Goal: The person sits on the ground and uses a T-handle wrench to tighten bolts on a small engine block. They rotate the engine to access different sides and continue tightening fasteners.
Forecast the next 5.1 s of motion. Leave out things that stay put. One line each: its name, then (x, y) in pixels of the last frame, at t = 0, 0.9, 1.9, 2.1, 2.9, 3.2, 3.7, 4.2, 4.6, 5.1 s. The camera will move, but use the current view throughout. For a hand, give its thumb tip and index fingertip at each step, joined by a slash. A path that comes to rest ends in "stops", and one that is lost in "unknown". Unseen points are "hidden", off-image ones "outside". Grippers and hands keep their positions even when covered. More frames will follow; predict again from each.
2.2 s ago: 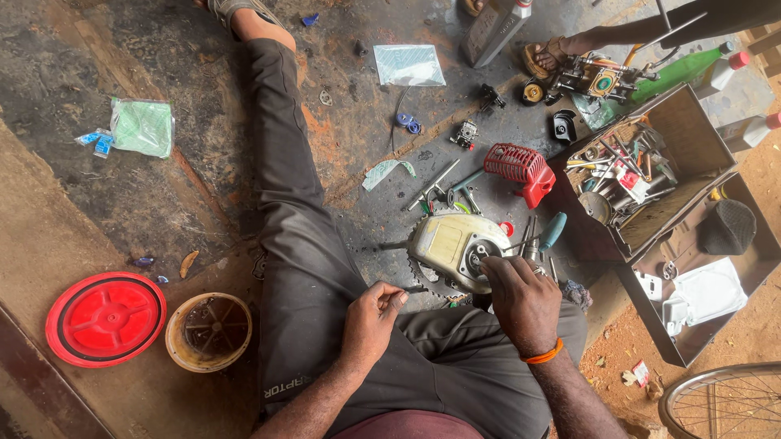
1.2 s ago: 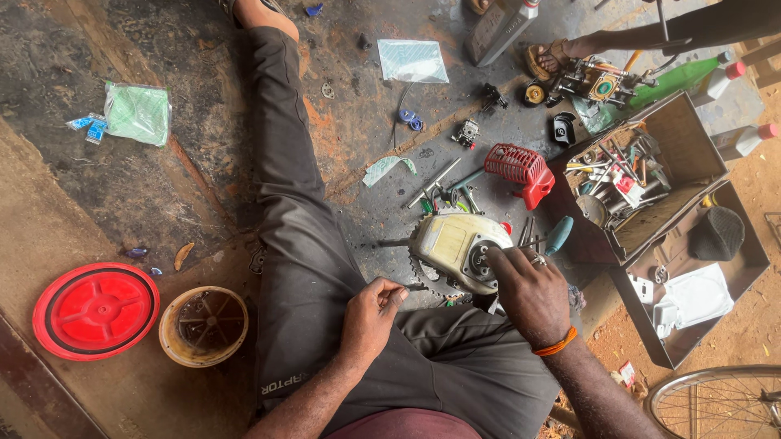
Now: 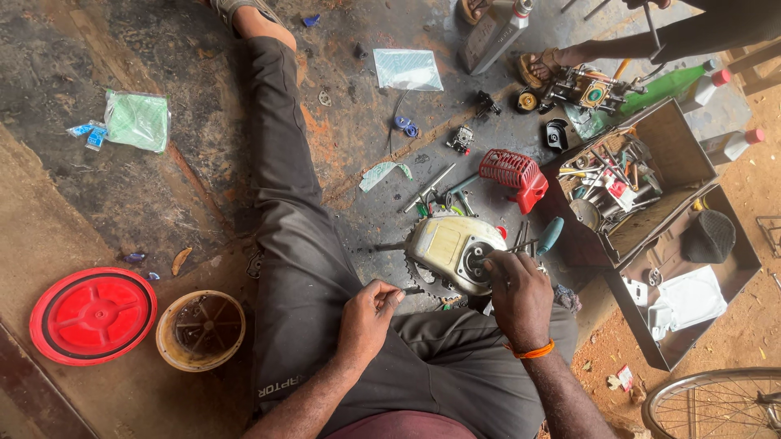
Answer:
small white tube: hidden hidden hidden hidden (466, 313) (462, 316) (459, 320) (291, 166) hidden hidden
left hand: (401, 293)/(397, 297) (403, 292)/(398, 296) (402, 293)/(399, 296) (401, 292)/(398, 295) (444, 311)/(449, 304) (446, 312)/(449, 306) (453, 318)/(449, 315) (268, 184)/(251, 170) (281, 231)/(239, 224) (354, 244)/(322, 208)
right hand: (488, 264)/(491, 260) (485, 264)/(490, 257) (484, 268)/(488, 263) (487, 268)/(485, 258) (483, 323)/(470, 314) (477, 329)/(465, 318) (480, 321)/(457, 316) (520, 305)/(500, 298) (521, 294)/(540, 287) (514, 284)/(517, 270)

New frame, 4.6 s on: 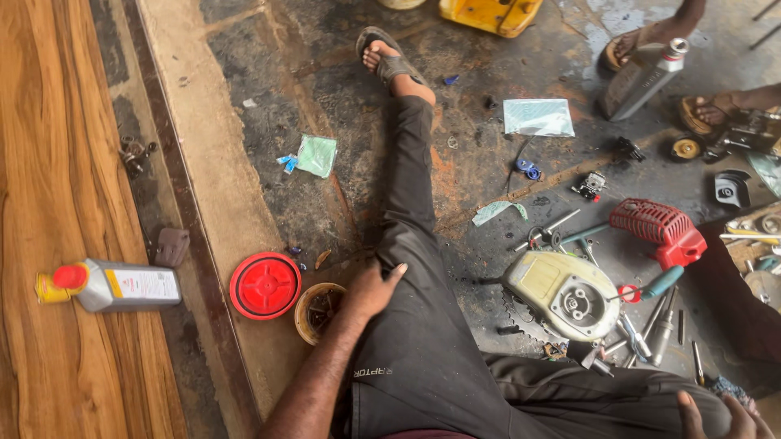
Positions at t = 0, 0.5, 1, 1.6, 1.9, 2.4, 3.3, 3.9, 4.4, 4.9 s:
small cream engine block: (561, 296) (561, 296) (561, 296) (554, 293) (562, 288) (541, 308) (559, 295) (564, 287) stops
teal-handled T wrench: (660, 283) (660, 283) (767, 309) hidden hidden hidden hidden hidden hidden hidden
left hand: (401, 261)/(371, 250) (460, 282)/(436, 245) (536, 334)/(523, 248) (510, 257)/(511, 245) (536, 261)/(527, 254) (543, 295)/(499, 268) (550, 240)/(524, 265) (521, 244)/(499, 230) (397, 323)/(364, 313) (354, 274)/(347, 266)
right hand: (664, 386)/(695, 385) (641, 364)/(649, 349) (709, 306)/(710, 297) (597, 341)/(611, 325) (566, 339)/(611, 319) (592, 337)/(576, 332) (617, 310)/(596, 340) (675, 354)/(683, 350) unknown

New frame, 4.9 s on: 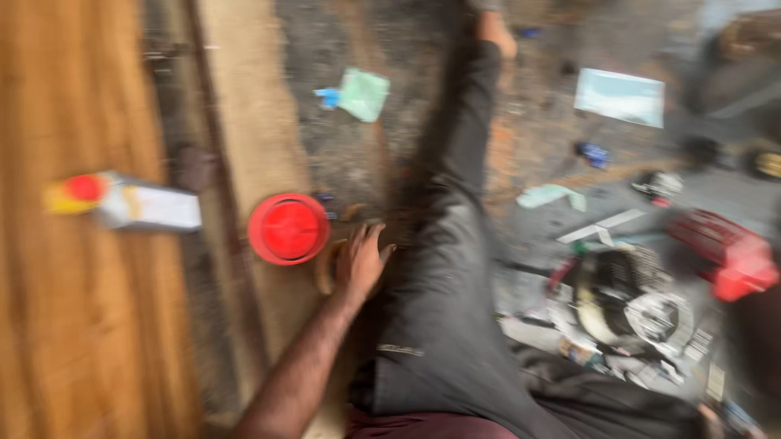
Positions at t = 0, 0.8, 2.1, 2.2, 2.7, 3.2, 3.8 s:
left hand: (387, 234)/(379, 222) (591, 347)/(576, 334) (582, 346)/(573, 337) (581, 346)/(573, 336) (574, 342)/(568, 334) (576, 335)/(571, 326) (581, 286)/(561, 290)
right hand: (698, 390)/(738, 397) (596, 396)/(634, 351) (714, 351)/(714, 340) (712, 354)/(717, 329) (728, 339)/(713, 316) (690, 346)/(667, 285) (671, 302)/(704, 289)

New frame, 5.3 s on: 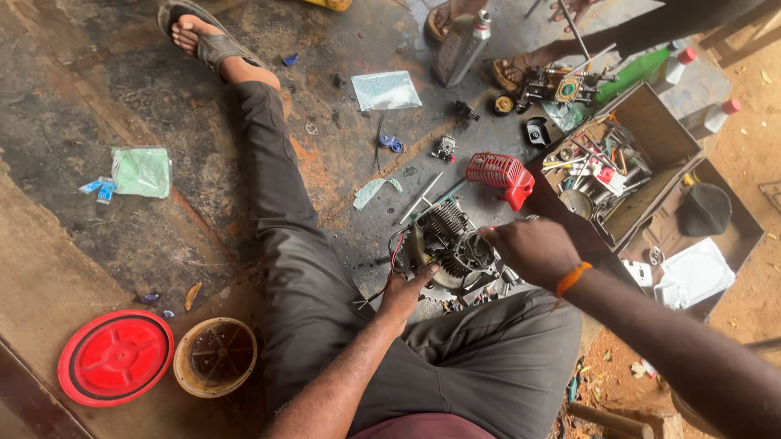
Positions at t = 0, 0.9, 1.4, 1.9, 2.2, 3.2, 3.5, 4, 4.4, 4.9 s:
small cream engine block: (449, 246) (447, 247) (443, 245) (441, 246) (450, 252) (579, 276) (612, 343) (592, 343) (577, 345) (562, 339)
teal-handled T wrench: hidden hidden hidden hidden hidden hidden hidden (483, 306) (533, 354) (509, 344)
left hand: (437, 269)/(429, 256) (436, 269)/(432, 263) (436, 269)/(427, 260) (437, 269)/(428, 254) (429, 270)/(427, 262) (473, 296)/(465, 287) (490, 294)/(482, 284) (472, 306)/(480, 291) (512, 360)/(523, 334) (491, 350)/(498, 325)
right hand: (493, 238)/(516, 250) (484, 264)/(506, 259) (472, 241)/(501, 260) (474, 257)/(497, 250) (502, 232)/(517, 227) (598, 294)/(589, 279) (640, 369)/(612, 347) (617, 366)/(596, 344) (591, 337)/(569, 310) (599, 351)/(568, 324)

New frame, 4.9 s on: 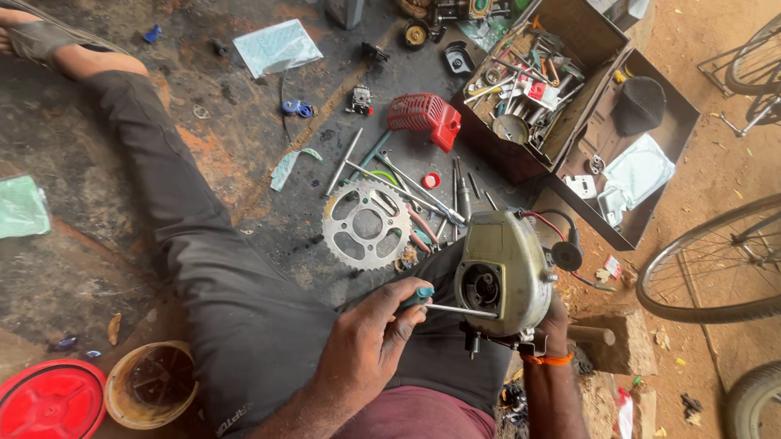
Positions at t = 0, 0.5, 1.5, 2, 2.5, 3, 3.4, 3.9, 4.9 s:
small cream engine block: (503, 276) (417, 225) (363, 227) (366, 222) (370, 229) (374, 233) (381, 238) (371, 233) (377, 235)
teal-handled T wrench: (433, 302) (324, 247) (271, 254) stops
left hand: (416, 313)/(420, 285) (320, 242)/(314, 222) (369, 269)/(333, 240) (372, 269)/(336, 245) (376, 277)/(337, 234) (383, 286)/(336, 233) (387, 290)/(335, 235) (378, 285)/(341, 237) (387, 285)/(340, 233)
right hand: (545, 276)/(514, 256) (432, 225)/(446, 203) (392, 225)/(403, 181) (400, 233)/(416, 226) (411, 255)/(417, 220) (422, 262)/(425, 222) (422, 241)/(431, 252) (413, 268)/(421, 233) (417, 244)/(432, 246)

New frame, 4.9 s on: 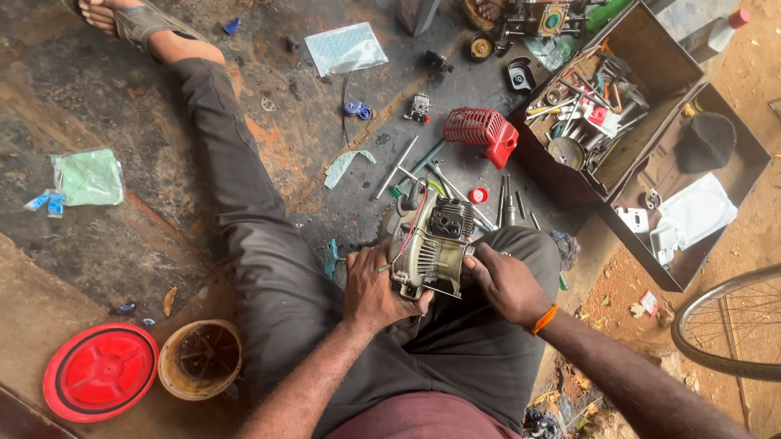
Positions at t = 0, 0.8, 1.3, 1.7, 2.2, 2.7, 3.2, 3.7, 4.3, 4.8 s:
small cream engine block: (430, 246) (426, 232) (420, 238) (411, 233) (411, 231) (423, 224) (426, 222) (430, 218) stops
steel T-handle wrench: (409, 174) (409, 174) (409, 174) (409, 174) (409, 174) (474, 188) (609, 259) (531, 282) (616, 309) (556, 278)
left hand: (435, 298)/(393, 240) (431, 283)/(388, 253) (415, 280)/(381, 240) (408, 277)/(375, 236) (408, 274)/(378, 235) (423, 274)/(379, 221) (431, 269)/(383, 212) (436, 264)/(389, 214) (440, 263)/(394, 209) (438, 258)/(391, 201)
right hand: (468, 261)/(481, 265) (507, 247)/(513, 243) (548, 249)/(550, 241) (495, 215)/(497, 212) (458, 218)/(464, 210) (499, 226)/(488, 229) (597, 321)/(575, 319) (582, 343)/(575, 343) (595, 351)/(591, 341) (581, 348)/(571, 344)

